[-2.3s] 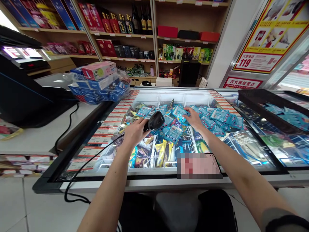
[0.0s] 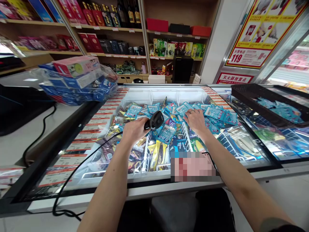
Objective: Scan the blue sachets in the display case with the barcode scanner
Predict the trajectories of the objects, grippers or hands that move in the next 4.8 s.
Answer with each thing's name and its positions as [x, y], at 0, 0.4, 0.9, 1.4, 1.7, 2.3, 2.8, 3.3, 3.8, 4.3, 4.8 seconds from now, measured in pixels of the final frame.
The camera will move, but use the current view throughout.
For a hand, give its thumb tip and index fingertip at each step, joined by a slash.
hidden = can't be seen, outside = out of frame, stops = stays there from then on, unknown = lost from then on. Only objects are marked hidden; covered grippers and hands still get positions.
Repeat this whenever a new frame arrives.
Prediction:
black barcode scanner: [156, 121] [156, 121] [156, 120] [157, 120] [159, 121] [161, 120] [163, 122] [164, 122] [164, 122] [151, 114] [149, 113]
blue sachet: [166, 134] [166, 134] [167, 134] [184, 115] [185, 114] [185, 110] [183, 112] [182, 111] [184, 111] [197, 110] [195, 112]
left hand: [150, 128]/[148, 123] [149, 128]/[148, 123] [150, 128]/[148, 122] [151, 127]/[150, 121] [153, 127]/[152, 122] [154, 128]/[153, 122] [155, 130]/[155, 123] [156, 130]/[156, 123] [156, 129]/[156, 122] [147, 123]/[144, 117] [145, 123]/[142, 117]
right hand: [184, 117]/[186, 116] [177, 123]/[180, 121] [171, 133]/[175, 128] [188, 112]/[189, 110] [190, 112]/[192, 108] [187, 113]/[191, 102] [189, 111]/[186, 106] [188, 111]/[186, 106] [191, 110]/[188, 105] [195, 111]/[195, 107] [172, 130]/[166, 119]

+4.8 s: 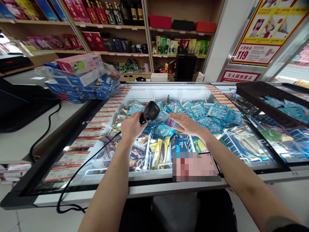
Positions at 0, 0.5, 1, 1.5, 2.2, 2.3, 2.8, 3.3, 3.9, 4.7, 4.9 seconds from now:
black barcode scanner: [151, 111] [151, 112] [152, 113] [153, 115] [157, 118] [156, 116] [157, 119] [158, 119] [158, 119] [149, 114] [149, 114]
blue sachet: [163, 117] [163, 117] [163, 117] [167, 121] [171, 115] [172, 113] [173, 111] [174, 112] [179, 110] [190, 112] [190, 112]
left hand: [146, 121]/[143, 115] [147, 121]/[144, 115] [147, 122]/[145, 116] [148, 124]/[146, 117] [150, 126]/[150, 119] [150, 126]/[149, 119] [151, 127]/[150, 120] [151, 127]/[150, 121] [150, 127]/[150, 120] [145, 124]/[142, 118] [145, 124]/[142, 118]
right hand: [174, 129]/[168, 118] [170, 134]/[164, 120] [169, 130]/[166, 125] [172, 125]/[168, 120] [173, 119]/[174, 110] [176, 115]/[175, 109] [179, 112]/[178, 107] [180, 112]/[178, 108] [186, 111]/[185, 105] [164, 127]/[161, 119] [163, 126]/[159, 121]

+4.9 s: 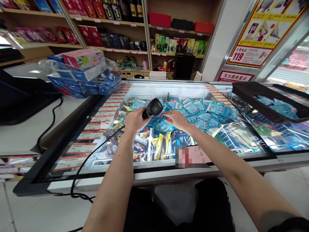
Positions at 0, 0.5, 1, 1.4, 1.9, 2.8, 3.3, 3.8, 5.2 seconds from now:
black barcode scanner: [154, 108] [155, 109] [157, 110] [161, 113] [162, 113] [148, 104] [146, 104] [146, 103] [151, 106]
blue sachet: hidden [167, 114] [174, 110] [176, 107] [176, 107] [188, 106] [187, 106] [187, 106] hidden
blue sachet: hidden hidden hidden hidden hidden hidden [158, 116] [159, 116] [172, 104]
left hand: [150, 117]/[147, 111] [151, 118]/[148, 112] [152, 118]/[151, 111] [155, 121]/[154, 115] [155, 121]/[154, 115] [146, 113]/[142, 108] [145, 112]/[140, 108] [145, 112]/[140, 108] [147, 115]/[144, 109]
right hand: [166, 120]/[162, 115] [174, 115]/[169, 114] [180, 109]/[180, 106] [182, 107]/[183, 106] [183, 107]/[183, 106] [192, 105]/[191, 104] [169, 113]/[164, 110] [168, 112]/[164, 110] [178, 106]/[179, 100]

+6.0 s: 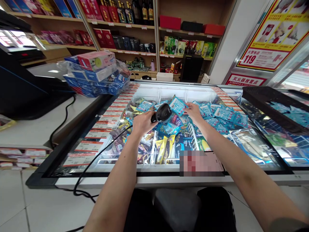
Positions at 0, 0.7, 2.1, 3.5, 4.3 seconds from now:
black barcode scanner: [163, 113] [163, 113] [154, 108] stops
blue sachet: [178, 106] [177, 107] [192, 108] [198, 111] hidden
blue sachet: hidden hidden hidden [164, 117] [175, 109]
left hand: [157, 121]/[156, 115] [157, 121]/[157, 115] [152, 116]/[148, 112] [150, 116]/[146, 110] [152, 117]/[149, 111]
right hand: [183, 109]/[183, 105] [182, 110]/[182, 106] [186, 113]/[187, 110] [167, 123]/[169, 120] [179, 110]/[180, 109]

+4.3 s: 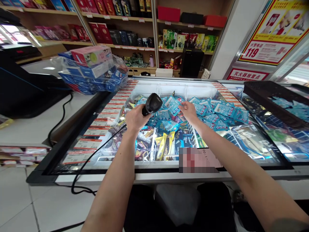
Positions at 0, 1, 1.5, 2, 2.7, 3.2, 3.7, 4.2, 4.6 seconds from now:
black barcode scanner: [153, 104] [162, 110] [160, 109] [155, 107] [153, 106] [153, 105] [156, 106] [160, 110] [163, 113]
blue sachet: [173, 106] [175, 104] [186, 103] [200, 107] [200, 106] [200, 106] [200, 106] hidden hidden
blue sachet: hidden hidden hidden [164, 115] [164, 115] [164, 115] [171, 118] [178, 110] [179, 108]
left hand: [150, 114]/[147, 107] [155, 119]/[155, 112] [155, 117]/[153, 111] [152, 115]/[148, 110] [150, 114]/[147, 109] [150, 114]/[147, 108] [153, 115]/[149, 109] [155, 117]/[153, 111] [157, 120]/[156, 114]
right hand: [178, 106]/[179, 105] [181, 105]/[182, 104] [193, 103]/[193, 100] [204, 102]/[205, 102] [176, 117]/[176, 113] [172, 121]/[169, 118] [180, 116]/[177, 115] [185, 110]/[186, 107] [185, 109]/[188, 107]

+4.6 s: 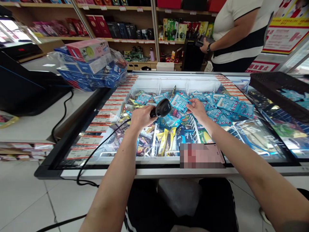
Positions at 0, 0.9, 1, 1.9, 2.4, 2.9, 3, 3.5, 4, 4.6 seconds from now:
black barcode scanner: [163, 108] [164, 109] [164, 109] [164, 109] [163, 109] [162, 108] [160, 107] [151, 102] [150, 101] [152, 102]
blue sachet: [180, 103] [180, 103] [180, 103] [180, 103] [184, 101] [199, 99] stops
left hand: [156, 116]/[155, 110] [157, 116]/[156, 111] [157, 116]/[156, 111] [156, 117]/[156, 111] [156, 116]/[155, 111] [155, 115]/[154, 111] [154, 115]/[153, 109] [148, 110]/[145, 105] [147, 110]/[143, 105] [149, 111]/[145, 107]
right hand: [185, 104]/[189, 102] [186, 105]/[189, 104] [186, 105]/[189, 104] [186, 105]/[190, 104] [191, 102]/[191, 99] [203, 100]/[205, 99] [203, 100]/[206, 98] [178, 111]/[173, 108] [171, 111]/[165, 105] [170, 113]/[172, 107]

